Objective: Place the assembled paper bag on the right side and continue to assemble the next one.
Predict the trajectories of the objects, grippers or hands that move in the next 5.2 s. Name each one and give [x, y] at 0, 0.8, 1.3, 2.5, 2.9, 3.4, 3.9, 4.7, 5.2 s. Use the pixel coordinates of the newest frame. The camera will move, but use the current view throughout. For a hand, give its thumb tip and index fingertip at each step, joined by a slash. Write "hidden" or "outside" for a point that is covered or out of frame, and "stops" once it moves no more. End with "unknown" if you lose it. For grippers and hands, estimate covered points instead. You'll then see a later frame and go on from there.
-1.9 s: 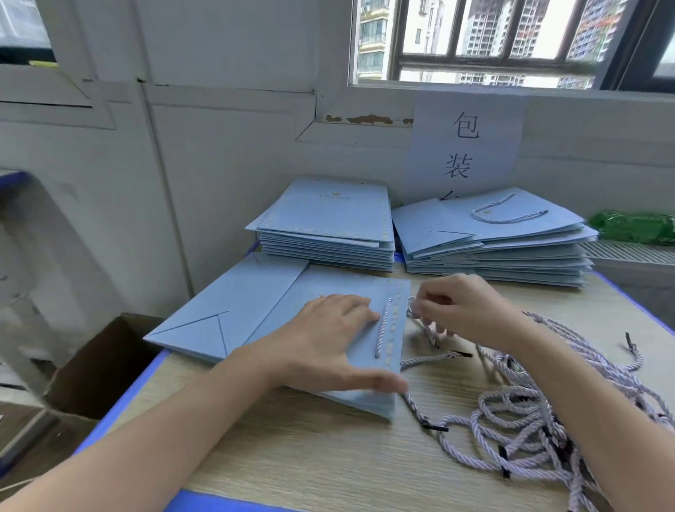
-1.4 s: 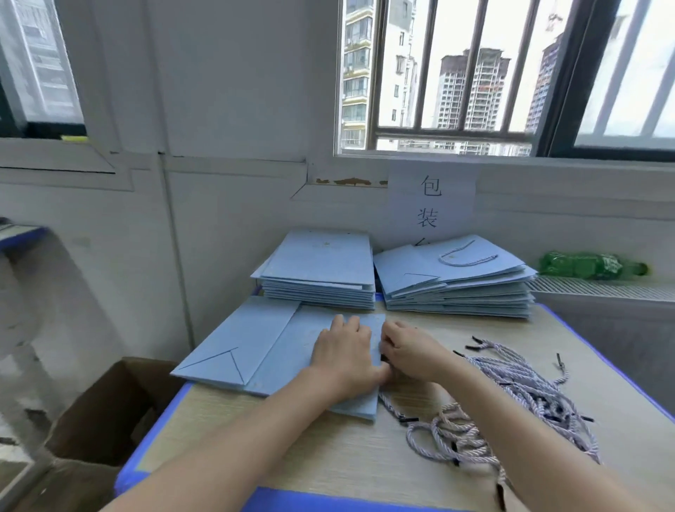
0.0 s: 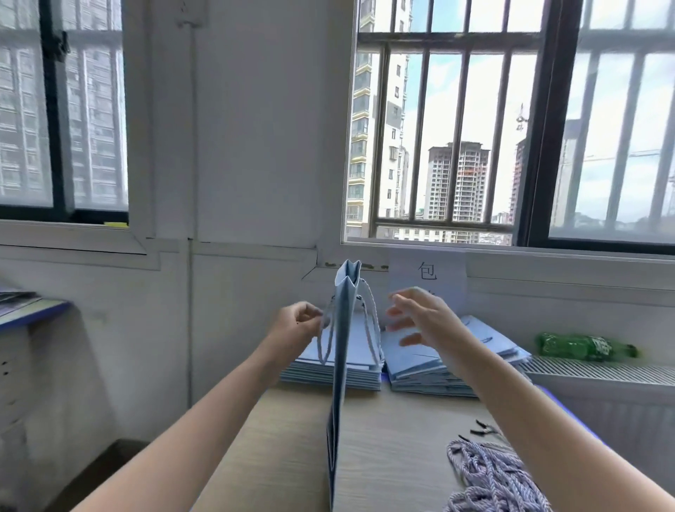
light blue paper bag: [341, 364] [364, 488] outside [352, 457] [405, 406] [471, 328] [445, 341] stops
light blue paper bag: [356, 338] [356, 338] [356, 338] [356, 338] [356, 338] [356, 338] [398, 272] [349, 383] [369, 440]
left hand: [334, 323]/[326, 324] [318, 379]/[303, 370] [349, 416]/[337, 390] [356, 361]/[350, 342] [372, 329]/[373, 311] [377, 353]/[366, 341] [385, 356]/[371, 346] [383, 414]/[355, 384] [413, 463]/[399, 412]
right hand: [391, 300]/[383, 305] [392, 380]/[401, 369] [378, 396]/[369, 379] [403, 385]/[415, 328] [438, 344]/[446, 337] [520, 312]/[528, 311] [480, 348]/[481, 355] [410, 398]/[412, 403] [433, 402]/[430, 409]

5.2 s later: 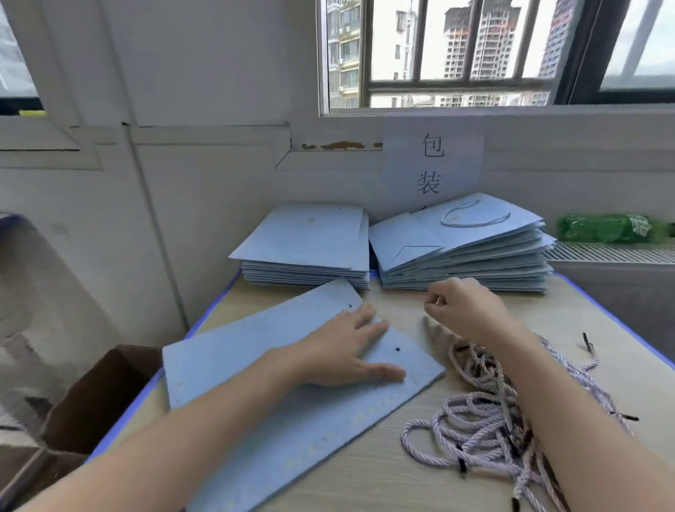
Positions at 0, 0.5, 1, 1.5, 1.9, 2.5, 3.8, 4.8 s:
light blue paper bag: [290, 391] [267, 354] [256, 341] [257, 338] [254, 336] [254, 340] [252, 335] [254, 370]
twisted handle cord with black tips: hidden hidden [426, 343] [381, 332] [376, 346] [375, 345] [366, 345] [349, 323]
left hand: [401, 369]/[388, 314] [377, 352]/[371, 330] [370, 348]/[358, 311] [328, 341]/[348, 326] [367, 385]/[353, 326] [368, 368]/[352, 334] [343, 335]/[336, 315] [382, 383]/[350, 345]
right hand: [430, 300]/[426, 308] [442, 315]/[435, 322] [411, 321]/[400, 322] [362, 327]/[352, 331] [349, 346]/[335, 354] [352, 343]/[338, 355] [394, 337]/[410, 343] [366, 331]/[366, 337]

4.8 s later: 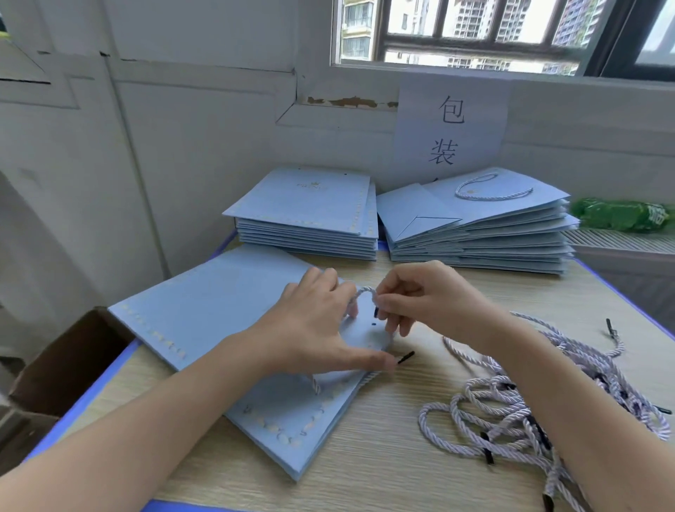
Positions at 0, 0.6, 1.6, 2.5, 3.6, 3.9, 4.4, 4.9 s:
light blue paper bag: [258, 338] [259, 338] [295, 326] [296, 273] [260, 330] [264, 327] [263, 314] [265, 317]
twisted handle cord with black tips: [362, 292] [347, 316] [373, 314] [429, 308] [386, 391] stops
twisted handle cord with black tips: hidden hidden hidden hidden [436, 292] [441, 310] [400, 307] [386, 326]
left hand: [398, 360]/[358, 317] [387, 326]/[346, 315] [379, 320]/[369, 320] [370, 249]/[344, 251] [406, 351]/[387, 309] [424, 371]/[405, 314] [391, 371]/[368, 292] [393, 367]/[375, 316]
right hand: [377, 303]/[377, 309] [366, 313]/[356, 321] [415, 298]/[432, 306] [433, 288]/[391, 264] [436, 270]/[428, 274] [416, 291]/[415, 291] [373, 314]/[365, 317] [356, 333]/[348, 330]

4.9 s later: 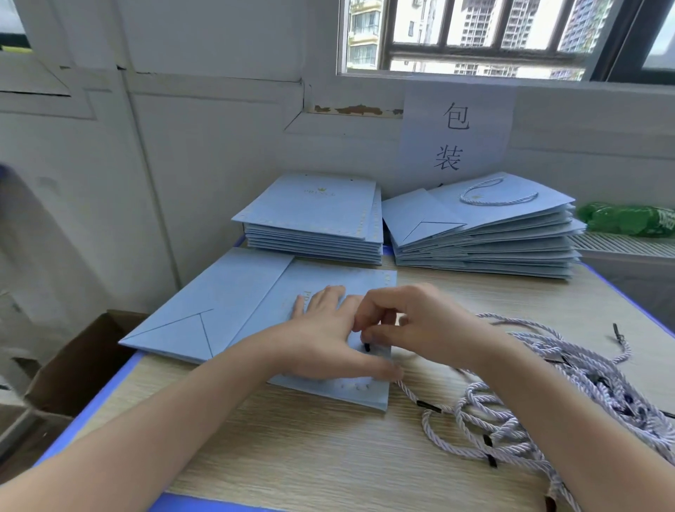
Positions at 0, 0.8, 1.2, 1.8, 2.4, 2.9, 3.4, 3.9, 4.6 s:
twisted handle cord with black tips: [390, 329] [379, 311] [379, 319] [366, 323] [370, 320] [365, 324] [379, 322] [371, 330] [360, 309]
left hand: [397, 369]/[379, 320] [378, 345]/[373, 322] [372, 348]/[374, 306] [344, 319]/[355, 315] [354, 338]/[351, 325] [382, 381]/[353, 315] [386, 381]/[358, 308] [379, 376]/[353, 334] [352, 326]/[337, 338]
right hand: [360, 336]/[353, 333] [368, 339]/[377, 364] [394, 320]/[403, 328] [379, 337]/[369, 353] [346, 335]/[342, 324] [344, 323]/[347, 316] [360, 330]/[353, 333] [342, 341]/[328, 339] [355, 331]/[355, 351]

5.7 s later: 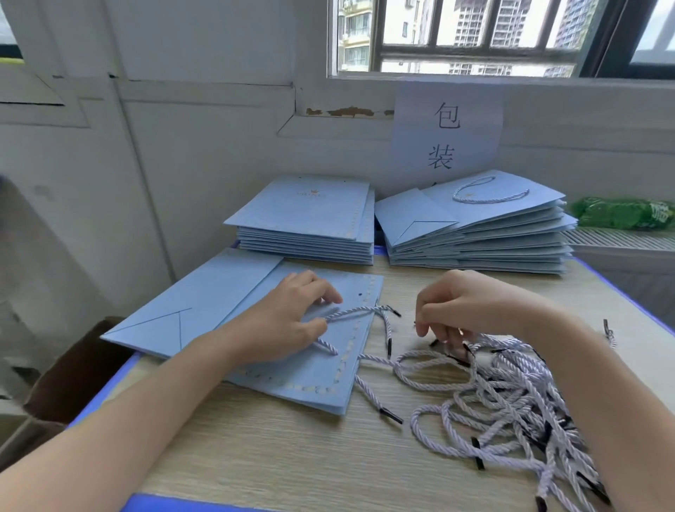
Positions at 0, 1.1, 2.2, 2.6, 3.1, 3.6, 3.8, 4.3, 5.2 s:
light blue paper bag: [253, 322] [252, 345] [238, 327] [238, 318] [239, 317] [265, 306] [333, 237] [276, 213] [279, 223]
twisted handle cord with black tips: [368, 394] [368, 394] [368, 394] [368, 394] [368, 394] [394, 345] [462, 218] [434, 15] [286, 135]
twisted handle cord with black tips: [343, 317] [356, 308] [343, 314] [366, 300] [338, 308] [364, 242] [358, 150] [203, 99] [226, 181]
left hand: [328, 315]/[346, 304] [384, 365]/[359, 312] [347, 306]/[341, 312] [355, 313]/[331, 299] [341, 309]/[330, 319] [366, 236]/[359, 257] [349, 128]/[349, 142] [141, 88]/[145, 85] [210, 218]/[217, 220]
right hand: [421, 319]/[423, 337] [358, 311]/[358, 308] [353, 302]/[353, 306] [405, 303]/[421, 310] [410, 309]/[429, 320] [377, 269]/[379, 303] [396, 184]/[401, 201] [466, 80]/[469, 88] [330, 197]/[331, 219]

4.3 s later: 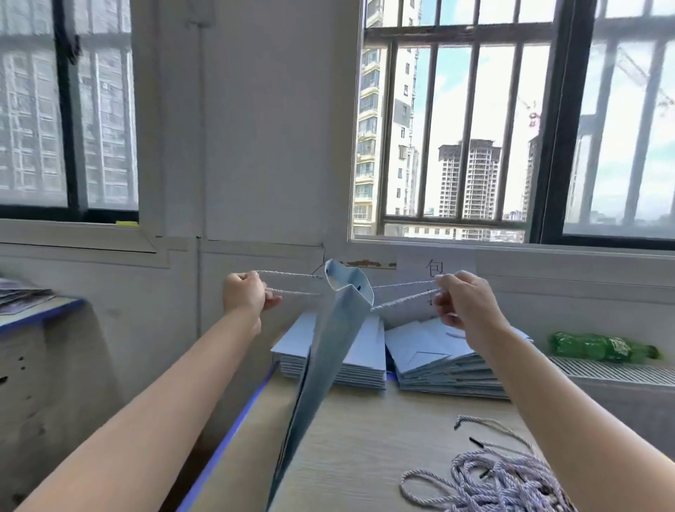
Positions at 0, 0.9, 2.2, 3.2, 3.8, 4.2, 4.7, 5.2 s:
light blue paper bag: [325, 354] [323, 358] [346, 494] [348, 510] [358, 412] [434, 308] [446, 327] [449, 328]
light blue paper bag: [301, 338] [301, 338] [301, 338] [301, 338] [301, 338] [301, 338] [344, 320] [324, 413]
twisted handle cord with black tips: [411, 292] [348, 326] hidden hidden hidden hidden hidden hidden
twisted handle cord with black tips: [285, 282] [288, 327] [362, 474] [362, 474] [363, 374] [438, 289] [454, 324] [458, 321]
left hand: [250, 275]/[256, 277] [275, 353]/[284, 356] [346, 381]/[341, 372] [348, 421]/[339, 394] [335, 328]/[324, 317] [368, 333]/[360, 321] [384, 353]/[367, 336] [375, 377]/[360, 362]
right hand: [436, 280]/[438, 287] [358, 341]/[359, 357] [394, 398]/[388, 375] [371, 413]/[372, 398] [399, 363]/[409, 311] [472, 294]/[466, 285] [463, 343]/[461, 349] [419, 385]/[417, 395]

